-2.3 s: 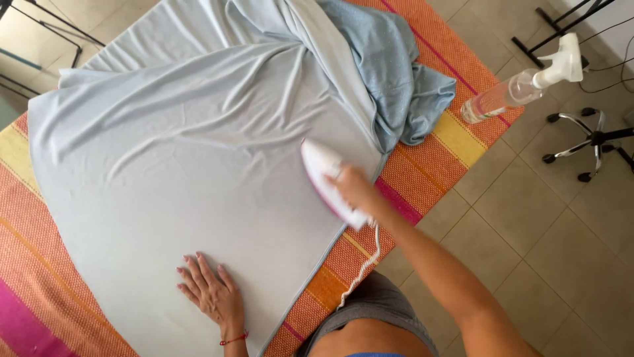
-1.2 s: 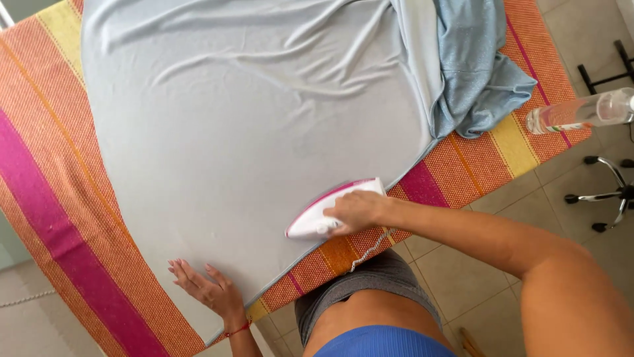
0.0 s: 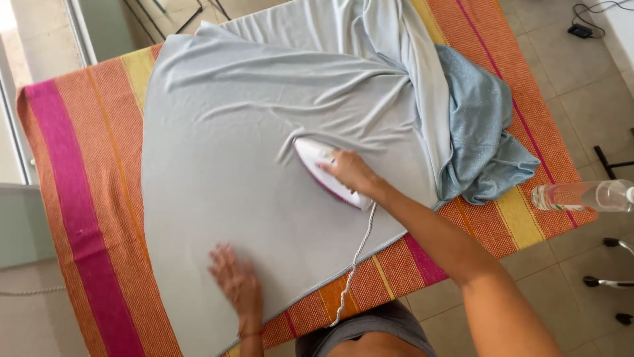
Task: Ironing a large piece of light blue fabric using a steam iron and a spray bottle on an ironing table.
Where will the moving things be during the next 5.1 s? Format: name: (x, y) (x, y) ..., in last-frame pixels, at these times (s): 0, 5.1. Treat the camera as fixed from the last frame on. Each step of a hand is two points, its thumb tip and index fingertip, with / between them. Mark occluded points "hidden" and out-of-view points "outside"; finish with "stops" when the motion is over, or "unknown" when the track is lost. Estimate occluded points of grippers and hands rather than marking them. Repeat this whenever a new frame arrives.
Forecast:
light blue fabric garment: (297, 159) (312, 159)
right hand: (317, 169)/(330, 172) outside

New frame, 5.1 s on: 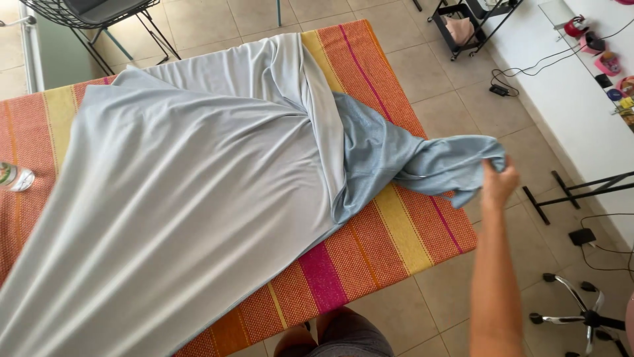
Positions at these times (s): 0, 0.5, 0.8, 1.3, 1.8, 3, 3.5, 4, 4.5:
light blue fabric garment: (238, 188) (245, 205) (241, 217) (238, 191) (274, 177) (255, 178) (285, 174) (264, 182) (270, 196)
right hand: (484, 156)/(492, 156) (546, 192)/(558, 184) (517, 212)/(516, 197) (461, 230)/(458, 201) (507, 159)/(509, 140) (375, 68)/(363, 72) (510, 163)/(502, 154) (436, 190)/(439, 180) (409, 191)/(402, 188)

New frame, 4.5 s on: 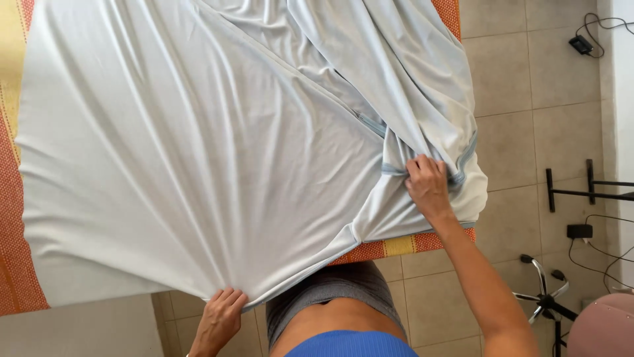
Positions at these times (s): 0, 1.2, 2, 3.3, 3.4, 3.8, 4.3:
light blue fabric garment: (253, 144) (217, 136) (224, 158) (93, 106) (105, 112) (147, 107) (147, 127)
clear spray bottle: outside outside outside outside outside (171, 191) (257, 270)
left hand: (229, 304)/(241, 308) (43, 260)/(31, 272) (28, 287)/(9, 295) (31, 116)/(19, 111) (31, 102)/(20, 102) (16, 45)/(8, 46) (2, 85)/outside
right hand: (418, 174)/(411, 170) (263, 289)/(256, 281) (322, 273)/(323, 263) outside outside (46, 133)/(69, 138) (223, 239)/(236, 234)

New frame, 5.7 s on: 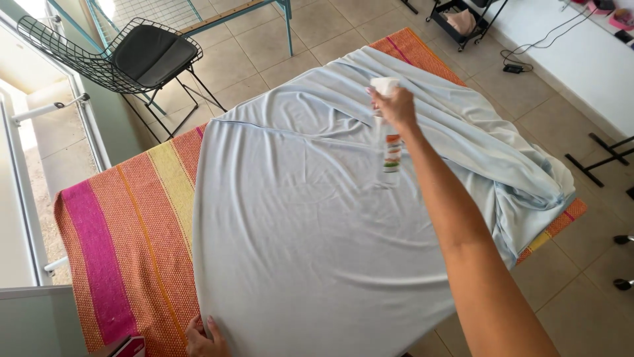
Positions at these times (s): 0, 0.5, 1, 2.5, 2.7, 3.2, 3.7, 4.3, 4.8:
white and magenta steam iron: (127, 348) (127, 348) (127, 348) (127, 348) (127, 348) (127, 348) outside (124, 330) (365, 260)
light blue fabric garment: (357, 198) (355, 195) (354, 191) (297, 225) stops
clear spray bottle: (387, 137) (516, 168) (449, 117) (330, 191) (206, 190) (110, 214) stops
right hand: (367, 87)/(372, 101) (494, 118)/(505, 135) (430, 64)/(437, 73) (270, 172)/(282, 174) (150, 195)/(155, 181) (43, 218)/(56, 202) outside outside (424, 284)/(386, 263)

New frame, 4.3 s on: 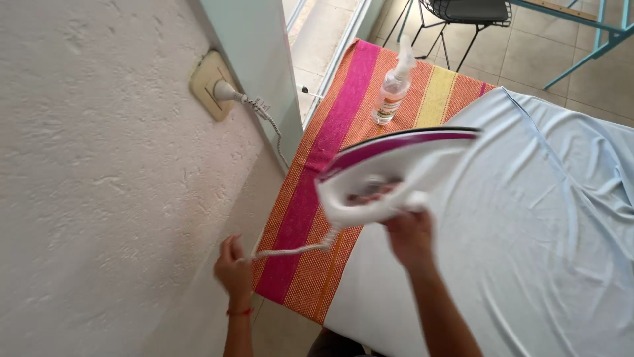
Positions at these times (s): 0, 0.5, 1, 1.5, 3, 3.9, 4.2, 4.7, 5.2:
white and magenta steam iron: (388, 177) outside outside outside (482, 259) (445, 199) (426, 207) (437, 186) (438, 206)
light blue fabric garment: (500, 238) (500, 238) (500, 238) (578, 280) (573, 253) (559, 246) (561, 246) (570, 250) (570, 250)
left hand: (236, 246)/(238, 239) (184, 320)/(180, 299) outside (373, 296)/(371, 277) (376, 215)/(372, 216) (371, 216)/(369, 207) (369, 215)/(368, 206) (372, 210)/(371, 201) (392, 182)/(391, 168)
right hand: (394, 212)/(393, 193) outside outside outside (478, 259)/(495, 270) (434, 191)/(450, 205) (418, 198)/(433, 207) (425, 174)/(439, 187) (429, 197)/(443, 209)

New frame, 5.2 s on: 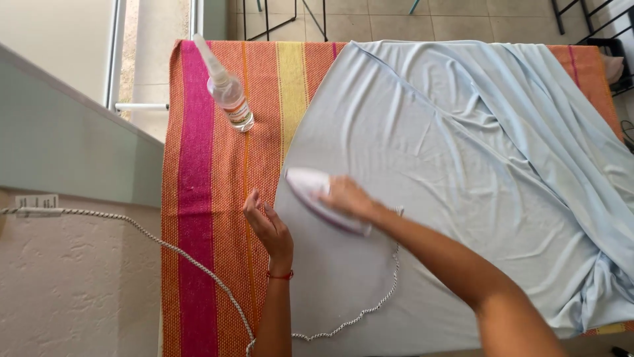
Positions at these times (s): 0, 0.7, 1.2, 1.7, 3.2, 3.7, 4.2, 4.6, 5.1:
white and magenta steam iron: (327, 200) (377, 169) (363, 172) (358, 150) (371, 163) (429, 159) (439, 156) (431, 136) (393, 127)
light blue fabric garment: (451, 193) (460, 193) (459, 189) (462, 190) (474, 194) (476, 198) (485, 195) (487, 185) (464, 168)
left hand: (264, 205)/(256, 190) (308, 178)/(297, 162) (309, 178)/(297, 160) (309, 177)/(298, 159) (305, 162)/(295, 144) (343, 153)/(334, 134) (347, 153)/(337, 134) (346, 152)/(334, 134) (327, 131)/(313, 115)
right hand: (315, 194)/(335, 198) (363, 157)/(380, 167) (351, 159)/(368, 166) (345, 135)/(363, 144) (362, 150)/(374, 156) (420, 141)/(430, 152) (425, 140)/(434, 152) (417, 121)/(425, 133) (380, 117)/(392, 124)

